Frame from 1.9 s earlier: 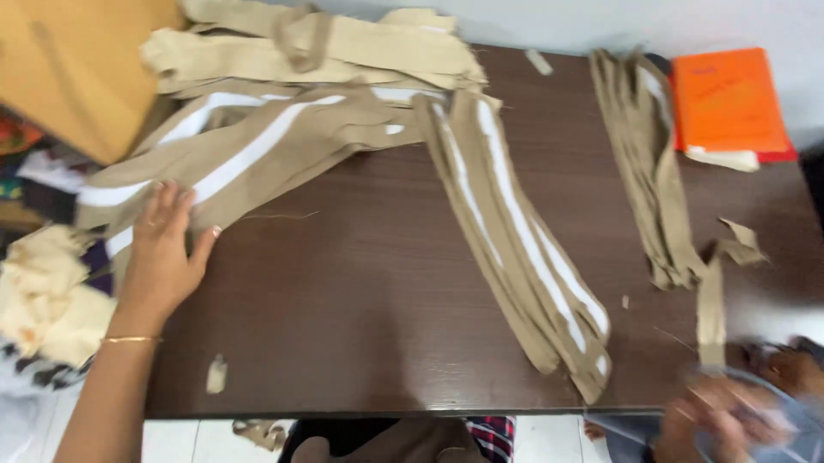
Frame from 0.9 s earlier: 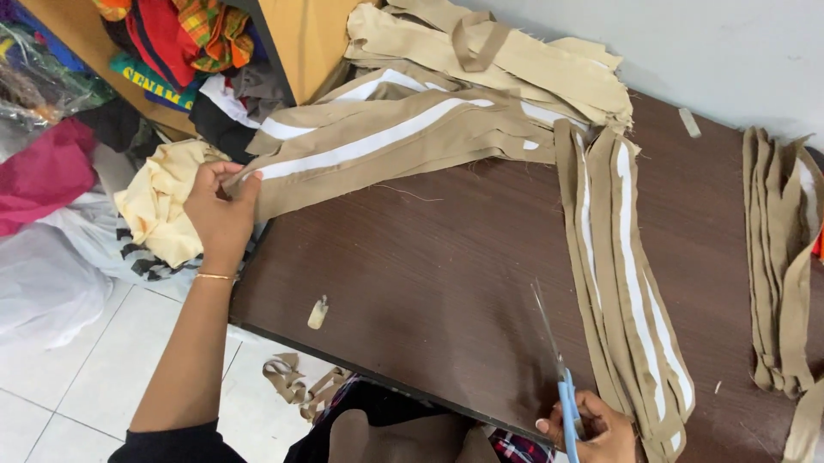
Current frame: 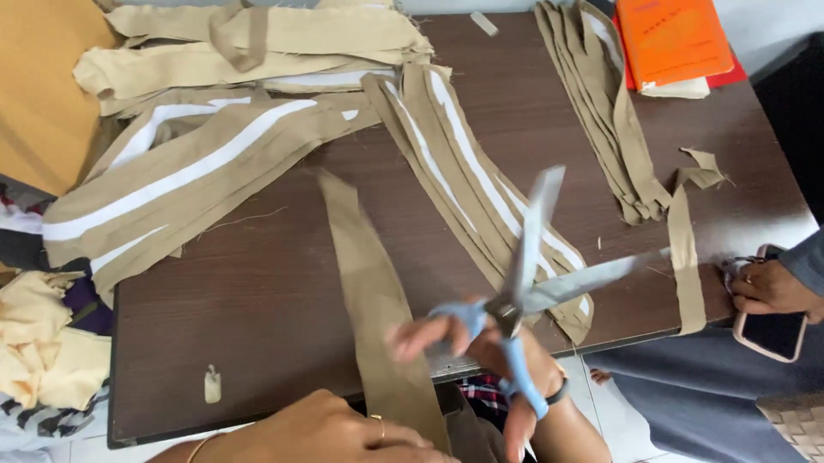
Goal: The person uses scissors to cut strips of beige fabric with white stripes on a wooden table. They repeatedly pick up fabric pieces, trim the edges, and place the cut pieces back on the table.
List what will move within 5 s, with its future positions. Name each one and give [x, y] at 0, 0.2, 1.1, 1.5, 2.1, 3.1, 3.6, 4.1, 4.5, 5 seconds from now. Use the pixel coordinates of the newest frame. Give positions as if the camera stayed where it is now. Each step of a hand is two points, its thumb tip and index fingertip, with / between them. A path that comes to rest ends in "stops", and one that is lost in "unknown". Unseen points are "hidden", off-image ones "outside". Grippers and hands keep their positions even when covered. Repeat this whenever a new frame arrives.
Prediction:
blue-handled scissors: [509, 310] [450, 380] [526, 287] [561, 305] [647, 304] [534, 288] [556, 248] [538, 205] [531, 198] [453, 283]
beige fabric strip with white stripe: [390, 347] [421, 368] [349, 216] [353, 190] [347, 178] [352, 189] [354, 199] [344, 201] [341, 202] [315, 183]
left hand: outside/[446, 452] [345, 444]/[402, 402] [368, 245]/[311, 242] [364, 202]/[372, 199] [380, 212]/[381, 219] [398, 241]/[424, 234] [423, 260]/[430, 222] [415, 246]/[419, 214] [416, 242]/[415, 207] [353, 207]/[358, 182]
right hand: [517, 448]/[452, 360] [504, 457]/[446, 405] [481, 323]/[490, 304] [521, 343]/[521, 335] [591, 314]/[594, 314] [474, 327]/[491, 310] [477, 287]/[502, 276] [464, 256]/[494, 242] [454, 248]/[483, 236] [432, 357]/[429, 323]

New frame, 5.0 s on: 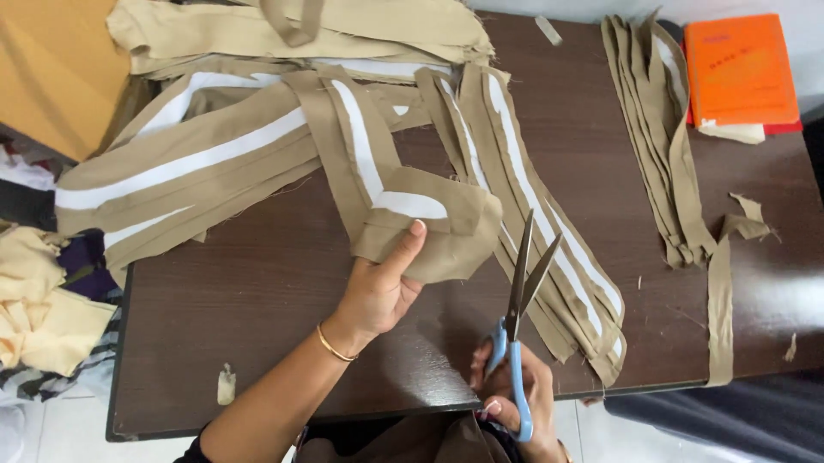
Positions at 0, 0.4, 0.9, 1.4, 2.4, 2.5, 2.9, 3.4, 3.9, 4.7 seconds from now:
blue-handled scissors: [512, 322] [475, 354] [471, 350] [471, 348] [470, 347] [471, 347] [469, 345] [478, 358] [472, 355] [472, 351]
left hand: [420, 227]/[424, 196] [416, 229]/[424, 203] [427, 232]/[428, 212] [430, 234]/[435, 218] [428, 233]/[434, 223] [427, 233]/[432, 217] stops
right hand: [489, 404]/[477, 357] [456, 437]/[451, 390] [444, 426]/[452, 390] [442, 418]/[454, 397] [441, 403]/[457, 400] [442, 400]/[459, 403] [441, 393]/[459, 408] [453, 437]/[457, 405] [448, 429]/[455, 403] [440, 411]/[458, 412]

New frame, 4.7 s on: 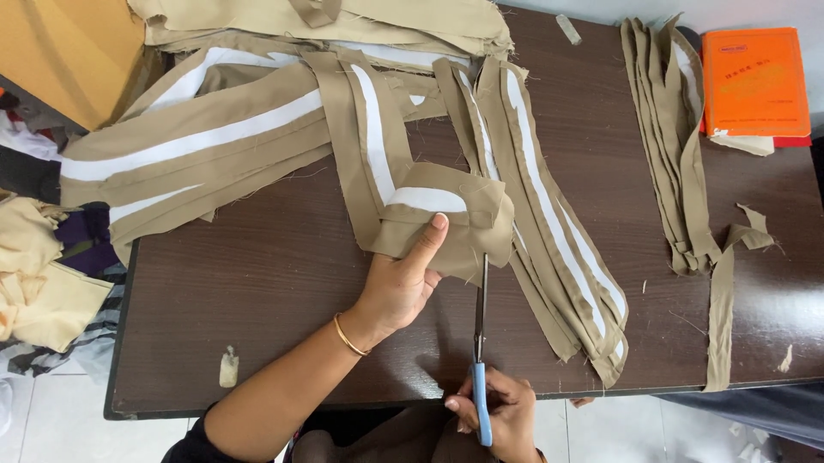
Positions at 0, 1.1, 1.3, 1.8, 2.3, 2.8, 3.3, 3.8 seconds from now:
left hand: [442, 222]/[443, 204] [456, 235]/[454, 221] [455, 234]/[451, 219] [446, 225]/[446, 218] [440, 218]/[439, 196] [440, 220]/[441, 202] [439, 218]/[437, 204] [448, 228]/[453, 215]
right hand: [444, 401]/[462, 403] [468, 416]/[467, 389] [464, 412]/[466, 390] [467, 425]/[461, 391] [453, 414]/[460, 389] [447, 402]/[460, 393] [439, 390]/[463, 402] [459, 415]/[463, 392]

